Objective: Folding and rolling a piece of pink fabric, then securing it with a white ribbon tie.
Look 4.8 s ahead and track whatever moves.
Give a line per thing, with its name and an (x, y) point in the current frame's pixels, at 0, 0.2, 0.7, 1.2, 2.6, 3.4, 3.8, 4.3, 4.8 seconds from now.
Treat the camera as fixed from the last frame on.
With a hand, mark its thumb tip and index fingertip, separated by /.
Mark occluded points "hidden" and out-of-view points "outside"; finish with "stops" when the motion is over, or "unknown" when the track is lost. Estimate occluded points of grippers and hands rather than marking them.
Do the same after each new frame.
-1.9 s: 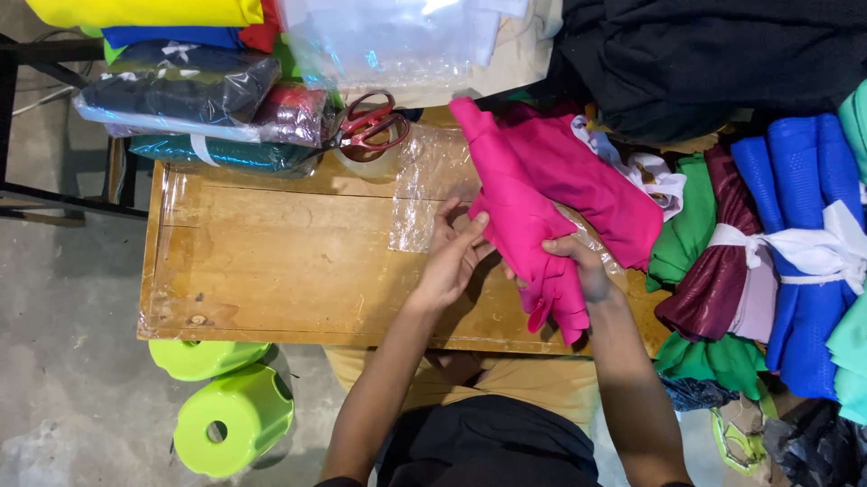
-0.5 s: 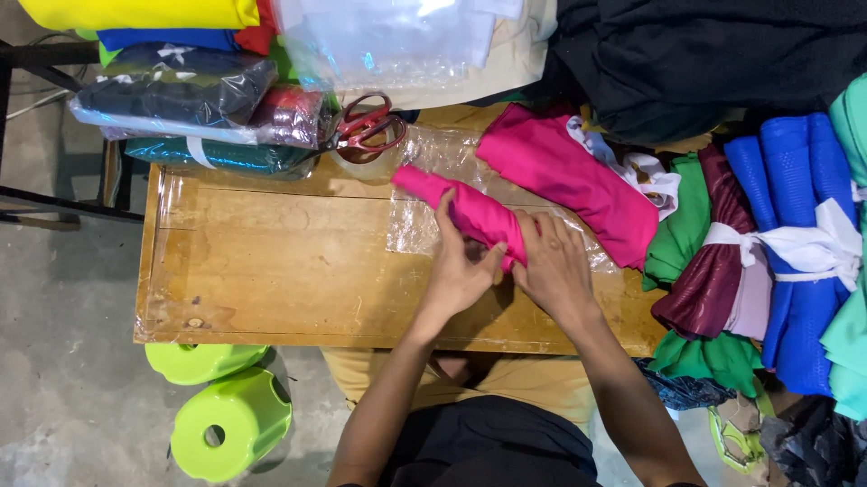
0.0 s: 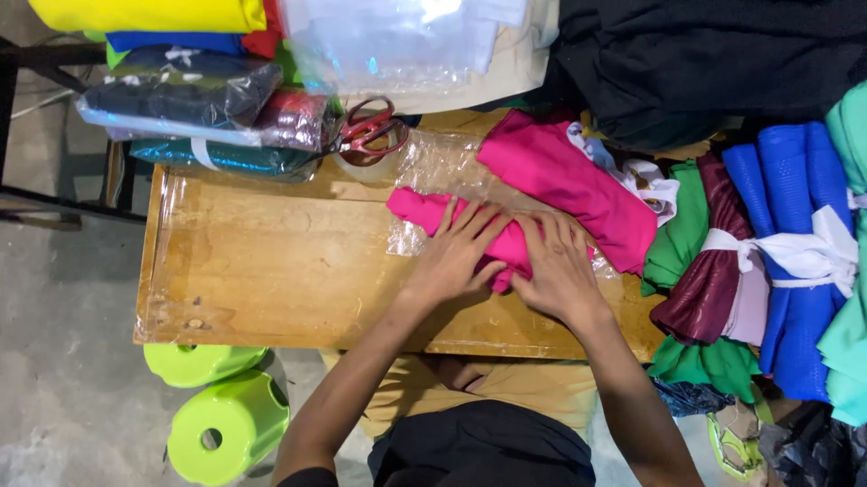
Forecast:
pink fabric roll: (496, 239) (503, 241) (504, 241) (506, 247) (494, 250) (494, 250) (494, 250) (476, 243) (479, 248)
pink fabric roll: (569, 183) (569, 183) (562, 175) (573, 173) (501, 196) (497, 197) (492, 186) (490, 206) (486, 211)
left hand: (505, 266)/(510, 220) (496, 268)/(508, 218) (497, 272)/(510, 220) (502, 264)/(514, 212) (519, 193)/(484, 187) (488, 187)/(464, 171) (456, 170)/(387, 147) (458, 189)/(417, 162) (452, 220)/(405, 166)
right hand: (515, 278)/(517, 217) (530, 254)/(531, 194) (557, 200)/(578, 168) (576, 188)/(584, 160) (515, 227)/(524, 188) (523, 243)/(524, 188) (513, 216)/(515, 175) (493, 266)/(510, 191) (490, 261)/(509, 200)

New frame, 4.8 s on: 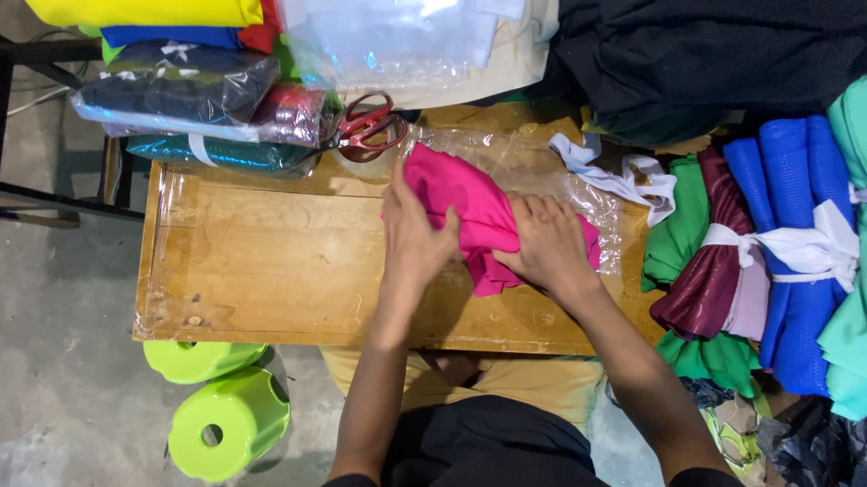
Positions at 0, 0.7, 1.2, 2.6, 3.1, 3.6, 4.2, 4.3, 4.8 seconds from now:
pink fabric roll: (481, 243) (481, 231) (498, 232) (502, 228) (504, 228) (507, 223) stops
pink fabric roll: (488, 207) (488, 199) (493, 189) (506, 196) (509, 193) (518, 194) stops
left hand: (454, 216)/(406, 161) (484, 263)/(479, 263) (499, 217)/(496, 214) (501, 219)/(497, 212) (507, 277)/(505, 196) (503, 255)/(514, 192) (493, 252)/(510, 195) (496, 254)/(511, 194) (510, 259)/(511, 195)
right hand: (491, 257)/(511, 196) (501, 253)/(506, 191) (517, 245)/(511, 187) (513, 253)/(515, 248) (519, 239)/(520, 236) (521, 234)/(527, 224) (509, 281)/(512, 271) (508, 281)/(512, 270) (511, 267)/(519, 280)

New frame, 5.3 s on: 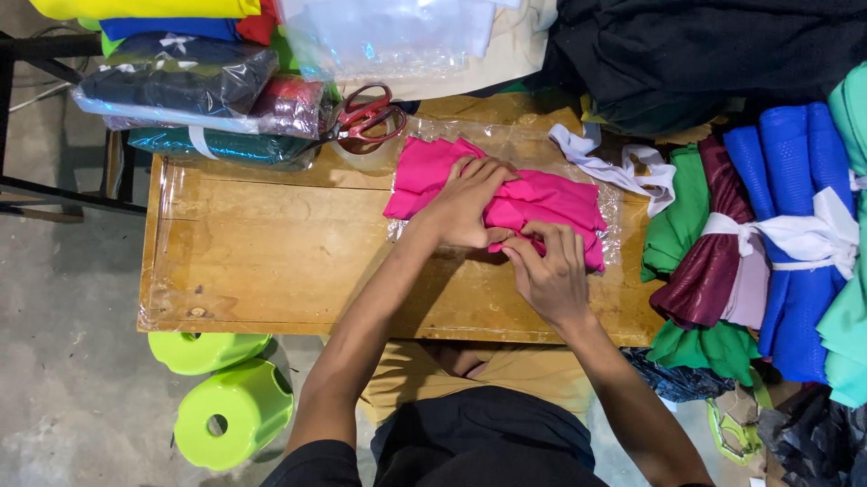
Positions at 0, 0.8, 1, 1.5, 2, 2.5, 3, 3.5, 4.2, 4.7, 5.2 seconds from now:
pink fabric roll: (507, 214) (507, 215) (504, 211) (497, 211) (498, 212) (493, 217) (496, 217) (506, 230) (517, 238) (513, 236) (511, 230)
pink fabric roll: (518, 188) (510, 189) (506, 185) (497, 182) hidden hidden hidden hidden hidden hidden hidden
white fabric ribbon: (619, 174) (619, 174) (619, 174) (619, 174) (619, 174) (619, 174) (619, 174) (605, 165) (570, 187) stops
left hand: (507, 240)/(512, 184) (502, 246)/(511, 186) (504, 246)/(512, 180) (477, 230)/(485, 160) (494, 255)/(500, 244) (502, 215)/(497, 206) (497, 194)/(482, 184) (511, 211)/(502, 196) (533, 240)/(522, 210) (531, 216)/(508, 198) (537, 224)/(516, 200)
right hand: (509, 248)/(515, 247) (496, 266)/(519, 171) (504, 257)/(518, 167) (509, 245)/(515, 183) (513, 242)/(520, 188) (500, 265)/(511, 209) (496, 274)/(514, 201) (592, 173)/(599, 167) (541, 220)/(532, 231) (540, 214)/(537, 201) (491, 269)/(518, 215)

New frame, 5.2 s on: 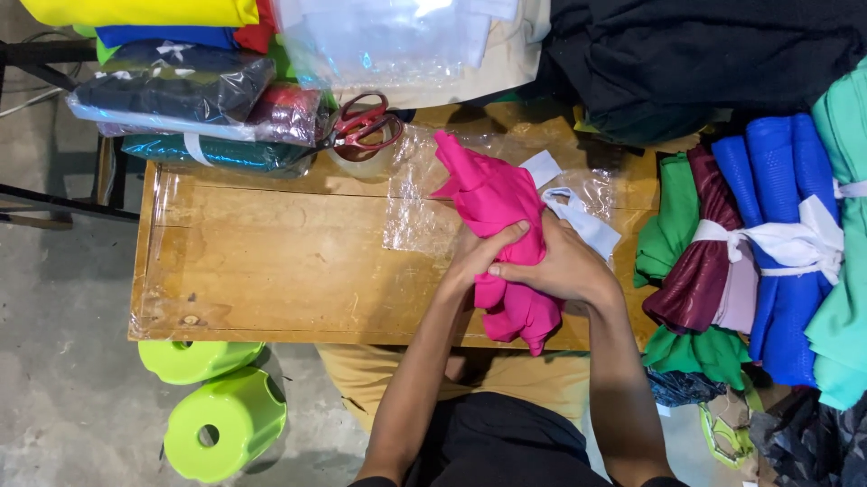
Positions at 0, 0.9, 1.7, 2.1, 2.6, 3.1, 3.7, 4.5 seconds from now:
white fabric ribbon: (566, 204) (566, 203) (548, 204) (546, 201) (549, 220) (547, 200) (554, 210) (557, 207)
left hand: (534, 230)/(512, 207) (524, 248)/(482, 207) (515, 235)/(497, 245) (524, 206)/(513, 222) (521, 214)/(512, 226) (503, 224)/(521, 209) (481, 212)/(498, 211) (527, 203)/(539, 207)
right hand: (488, 275)/(515, 221) (511, 253)/(519, 228) (484, 246)/(518, 206) (485, 261)/(518, 237) (556, 236)/(558, 207) (600, 217)/(589, 202) (575, 213)/(570, 210) (574, 207)/(560, 179)

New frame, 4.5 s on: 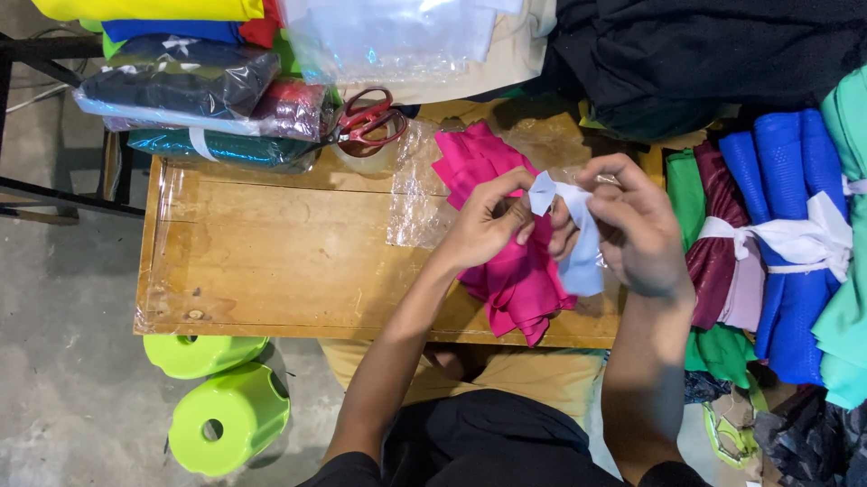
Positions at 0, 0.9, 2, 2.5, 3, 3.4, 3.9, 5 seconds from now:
white fabric ribbon: (564, 203) (547, 210) (527, 215) (515, 217) (505, 206) (486, 194) (481, 190) (480, 200)
left hand: (532, 199)/(545, 204) (546, 225)/(556, 201) (513, 207)/(499, 152) (497, 180)/(491, 173) (482, 200)/(480, 156) (489, 212)/(494, 186) (489, 210)/(496, 186) (479, 203)/(489, 188)
right hand: (581, 202)/(566, 175) (510, 235)/(519, 218) (527, 212)/(510, 211) (521, 219)/(509, 216) (518, 193)/(504, 194) (495, 202)/(531, 171) (494, 215)/(483, 205) (498, 201)/(490, 196)

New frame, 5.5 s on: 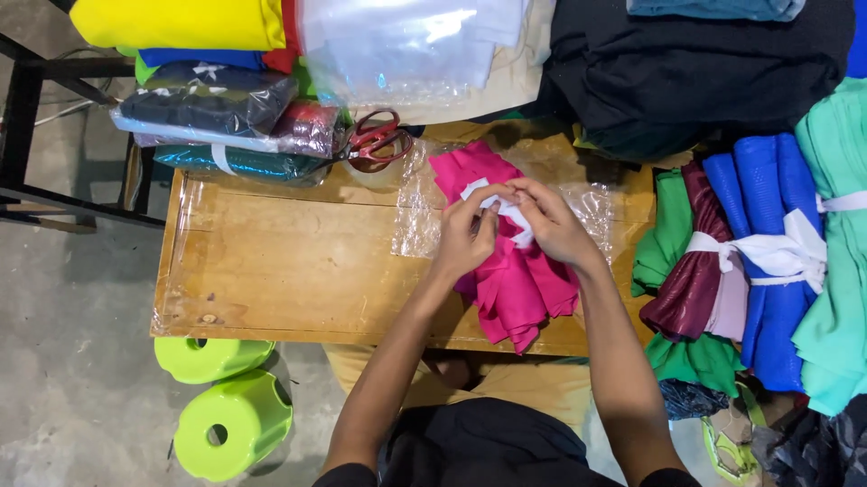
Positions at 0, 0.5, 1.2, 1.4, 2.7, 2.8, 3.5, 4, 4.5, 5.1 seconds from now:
white fabric ribbon: (500, 207) (497, 200) (518, 204) (514, 204) (504, 202) (502, 202) (519, 198) (517, 191) (511, 199) (500, 198)
left hand: (500, 201)/(519, 188) (484, 192)/(498, 188) (422, 196)/(430, 200) (413, 196)/(421, 202) (439, 240)/(418, 179) (474, 221)/(464, 173) (520, 209)/(532, 193) (509, 202)/(519, 190) (501, 201)/(512, 198) (496, 187)/(500, 173)
right hand: (521, 198)/(502, 192) (520, 199)/(507, 185) (585, 171)/(579, 193) (585, 170)/(581, 196) (544, 208)/(536, 188) (539, 207)/(535, 196) (537, 187)/(524, 195) (529, 193)/(518, 190) (519, 198)/(516, 193) (518, 205)/(509, 197)

